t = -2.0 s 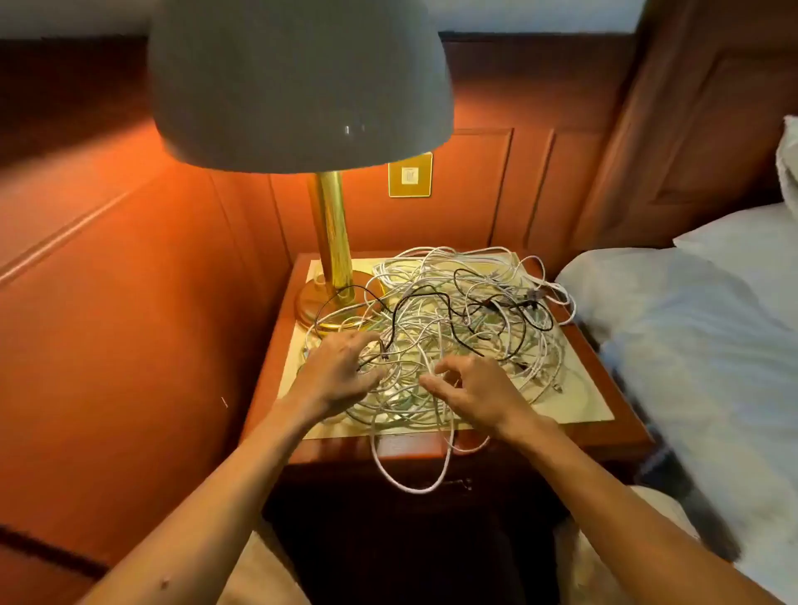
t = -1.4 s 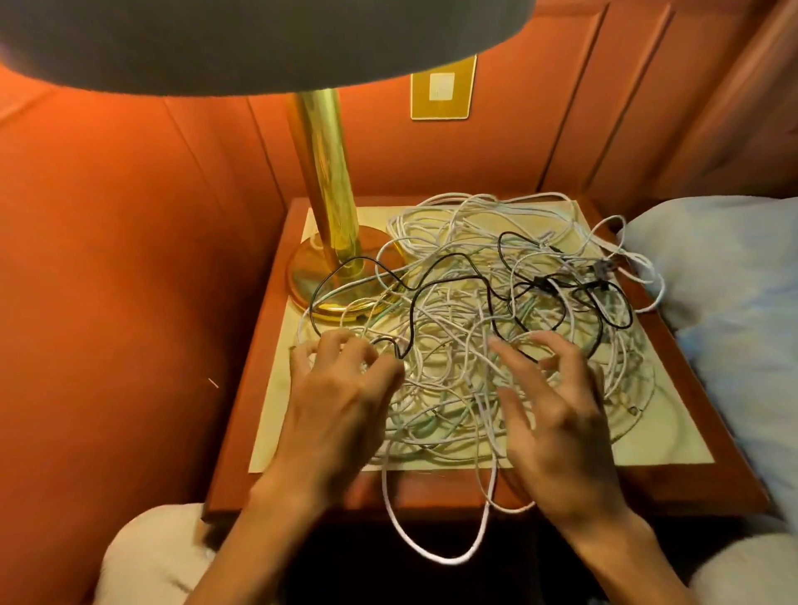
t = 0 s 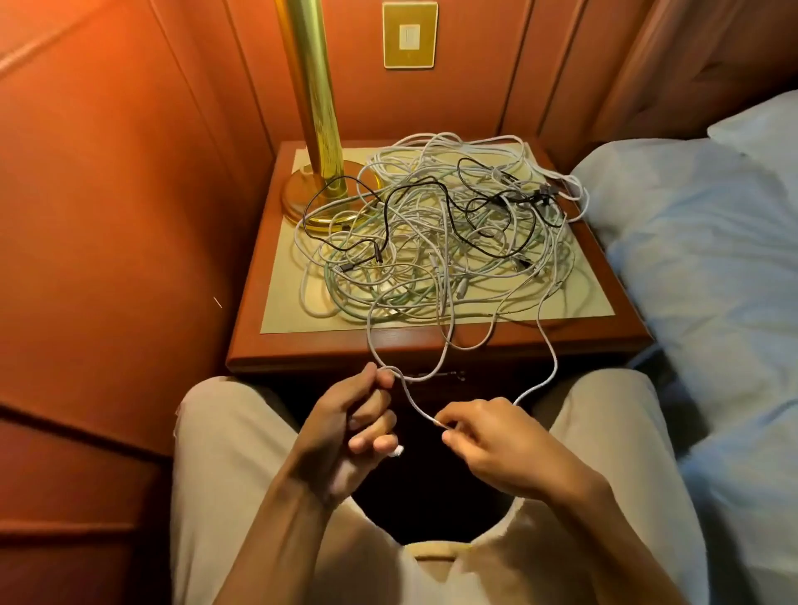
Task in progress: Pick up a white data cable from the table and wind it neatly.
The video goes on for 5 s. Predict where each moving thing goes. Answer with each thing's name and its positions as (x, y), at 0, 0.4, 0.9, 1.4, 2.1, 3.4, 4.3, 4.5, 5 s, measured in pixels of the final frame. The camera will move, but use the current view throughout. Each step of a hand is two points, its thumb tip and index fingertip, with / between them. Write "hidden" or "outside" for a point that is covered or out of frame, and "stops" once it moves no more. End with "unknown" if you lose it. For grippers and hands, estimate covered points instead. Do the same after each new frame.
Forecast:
white data cable: (430, 418) (409, 398) (408, 392) (400, 462) (434, 418) (410, 319) (499, 310) (514, 293) (605, 96)
left hand: (376, 361)/(392, 382) (407, 413)/(409, 447) (393, 396)/(410, 391) (331, 382)/(350, 375) (456, 447)/(463, 452) (372, 285)/(373, 279) (445, 239)/(469, 245) (475, 203)/(484, 218) (437, 209)/(436, 189)
right hand: (437, 426)/(424, 417) (422, 391)/(415, 412) (421, 393)/(409, 401) (422, 484)/(407, 483) (443, 396)/(430, 393) (436, 343)/(422, 309) (577, 213)/(579, 229) (598, 157)/(593, 192) (643, 60)/(626, 104)

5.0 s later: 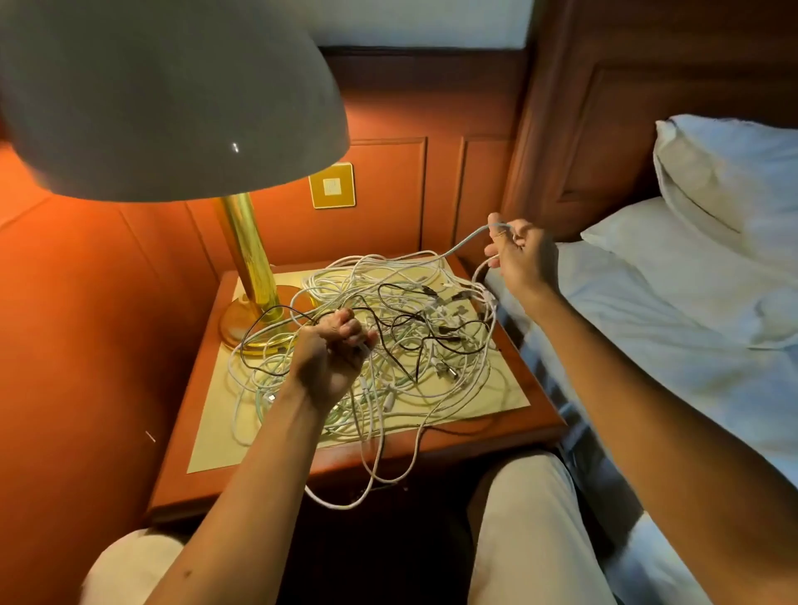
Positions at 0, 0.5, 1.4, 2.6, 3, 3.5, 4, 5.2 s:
white data cable: (468, 240) (447, 250) (338, 560) (318, 565) (343, 537) (297, 563) outside (359, 575)
left hand: (351, 334)/(345, 320) (318, 372)/(308, 349) (312, 568)/(308, 588) (305, 515)/(321, 544) (346, 560)/(335, 583) (274, 511)/(297, 519) outside (346, 576)/(357, 569)
right hand: (490, 213)/(490, 239) (476, 237)/(452, 263) (397, 514)/(427, 442) (339, 551)/(326, 555) (357, 476)/(351, 484) (331, 602)/outside outside/(328, 599) (371, 539)/(372, 562)

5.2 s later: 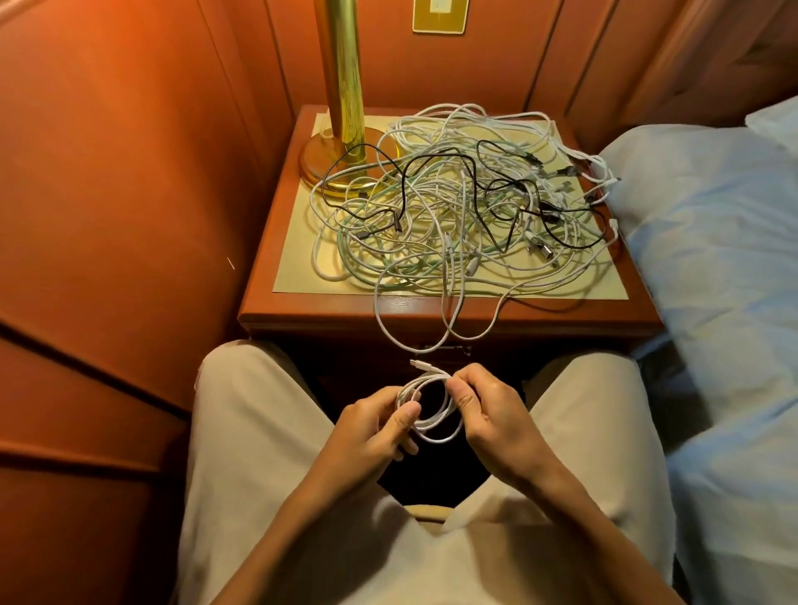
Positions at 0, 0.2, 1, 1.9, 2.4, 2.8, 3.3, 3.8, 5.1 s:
white data cable: (430, 405) (421, 407) (423, 420) (417, 410) (422, 398) (401, 383) (393, 383) (383, 364) (412, 386)
left hand: (419, 403)/(428, 401) (402, 395)/(413, 415) (403, 392)/(412, 417) (400, 383)/(406, 410) (399, 373)/(412, 403) (375, 362)/(394, 388) (359, 363)/(382, 386) (359, 352)/(379, 361) (387, 365)/(398, 381)
right hand: (447, 380)/(445, 398) (439, 388)/(433, 399) (430, 383)/(423, 374) (427, 382)/(425, 410) (430, 381)/(421, 373) (427, 392)/(430, 357) (412, 414)/(403, 389) (428, 394)/(429, 378) (433, 379)/(427, 367)

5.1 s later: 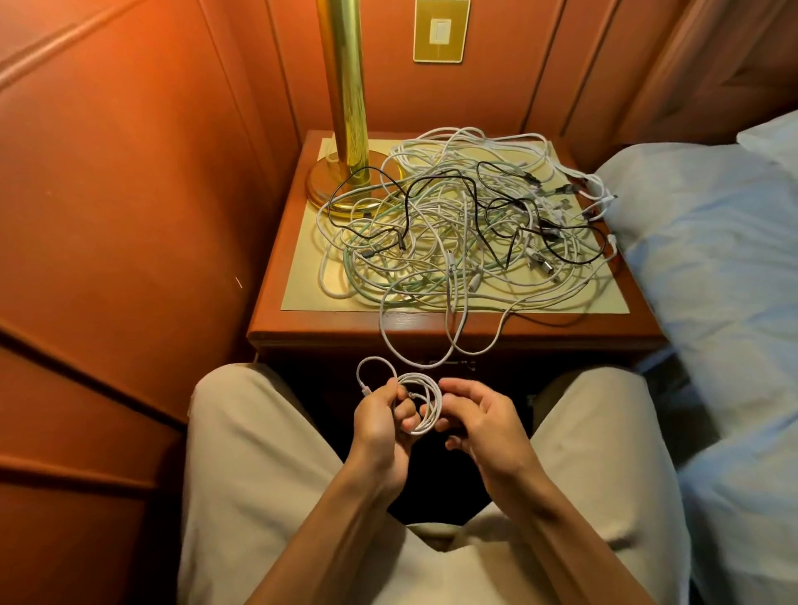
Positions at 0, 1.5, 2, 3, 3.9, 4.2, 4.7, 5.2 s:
white data cable: (418, 402) (440, 426) (436, 423) (441, 443) (442, 418) (441, 421) (443, 412) (441, 423)
left hand: (393, 381)/(404, 396) (425, 402)/(421, 430) (424, 395)/(428, 420) (437, 407)/(431, 431) (431, 389)/(424, 408) (438, 385)/(436, 404) (431, 413)/(437, 414) (436, 418)/(435, 428)
right hand: (439, 394)/(432, 382) (468, 371)/(467, 373) (444, 393)/(438, 399) (464, 416)/(456, 410) (455, 400)/(446, 387) (436, 415)/(444, 378) (448, 412)/(447, 394) (436, 429)/(429, 422)

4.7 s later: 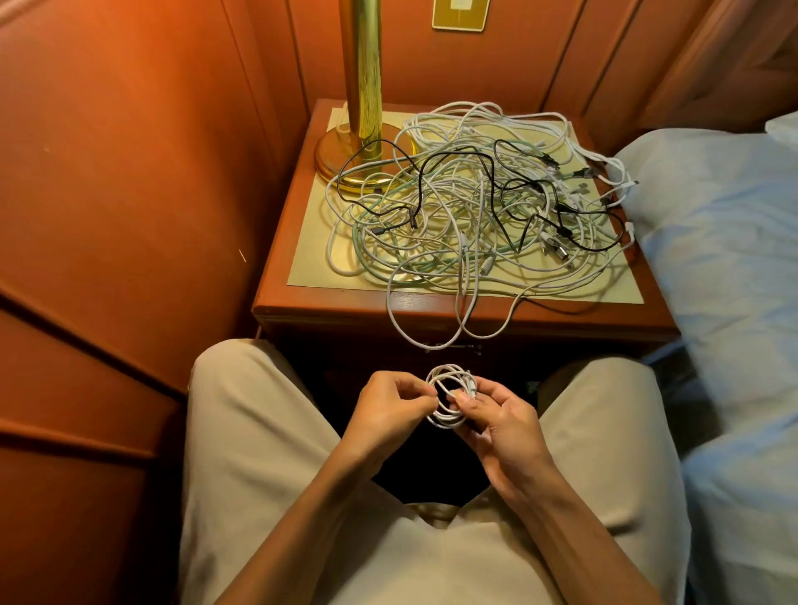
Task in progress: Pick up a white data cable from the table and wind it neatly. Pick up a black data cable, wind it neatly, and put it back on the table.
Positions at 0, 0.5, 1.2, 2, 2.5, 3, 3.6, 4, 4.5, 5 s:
white data cable: (450, 395) (446, 405) (450, 380) (438, 405) (444, 404) (442, 411) (427, 384) (325, 279) (306, 264) (306, 258)
left hand: (437, 396)/(443, 396) (442, 401)/(441, 411) (415, 392)/(430, 400) (424, 428)/(439, 401) (438, 397)/(446, 413) (445, 400)/(448, 400) (414, 368)/(419, 354) (299, 277)/(294, 267) (302, 279)/(273, 243) (308, 272)/(282, 239)
right hand: (455, 396)/(455, 377) (442, 412)/(435, 404) (467, 383)/(451, 391) (455, 402)/(445, 389) (445, 402)/(454, 369) (444, 399)/(446, 393) (431, 363)/(433, 362) (326, 257)/(325, 249) (317, 241)/(324, 246) (301, 235)/(312, 226)

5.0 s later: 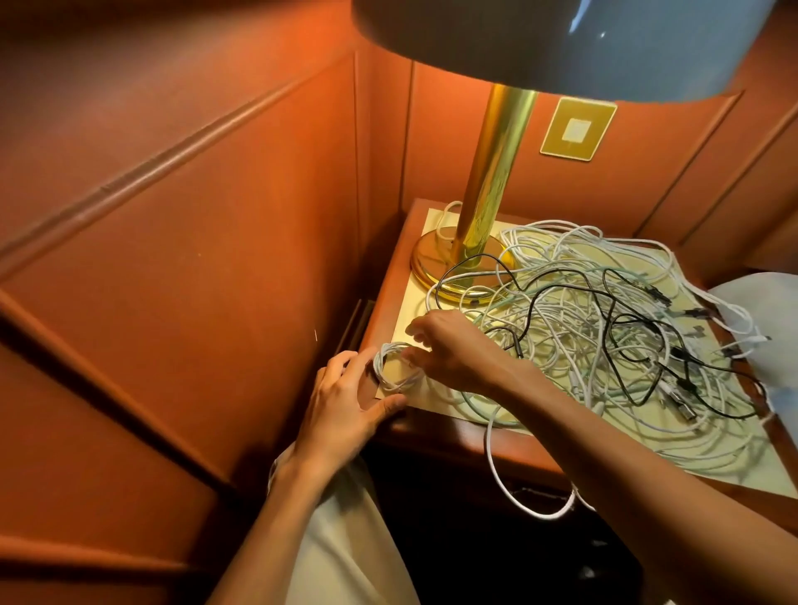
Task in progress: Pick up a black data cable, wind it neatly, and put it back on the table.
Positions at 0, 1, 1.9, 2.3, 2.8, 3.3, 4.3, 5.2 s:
black data cable: (610, 301) (605, 281) outside (781, 382) (629, 538) (574, 575) (553, 569) (484, 495)
left hand: (407, 393)/(376, 343) (554, 302)/(542, 265) (621, 302)/(604, 333) (604, 294)/(632, 318) (646, 519)/(640, 565) outside (539, 594)/(558, 577) (428, 420)/(503, 450)
right hand: (399, 346)/(408, 333) (598, 283)/(601, 293) outside outside (633, 576)/(624, 560) (565, 554)/(555, 566) (605, 563)/(579, 583) outside

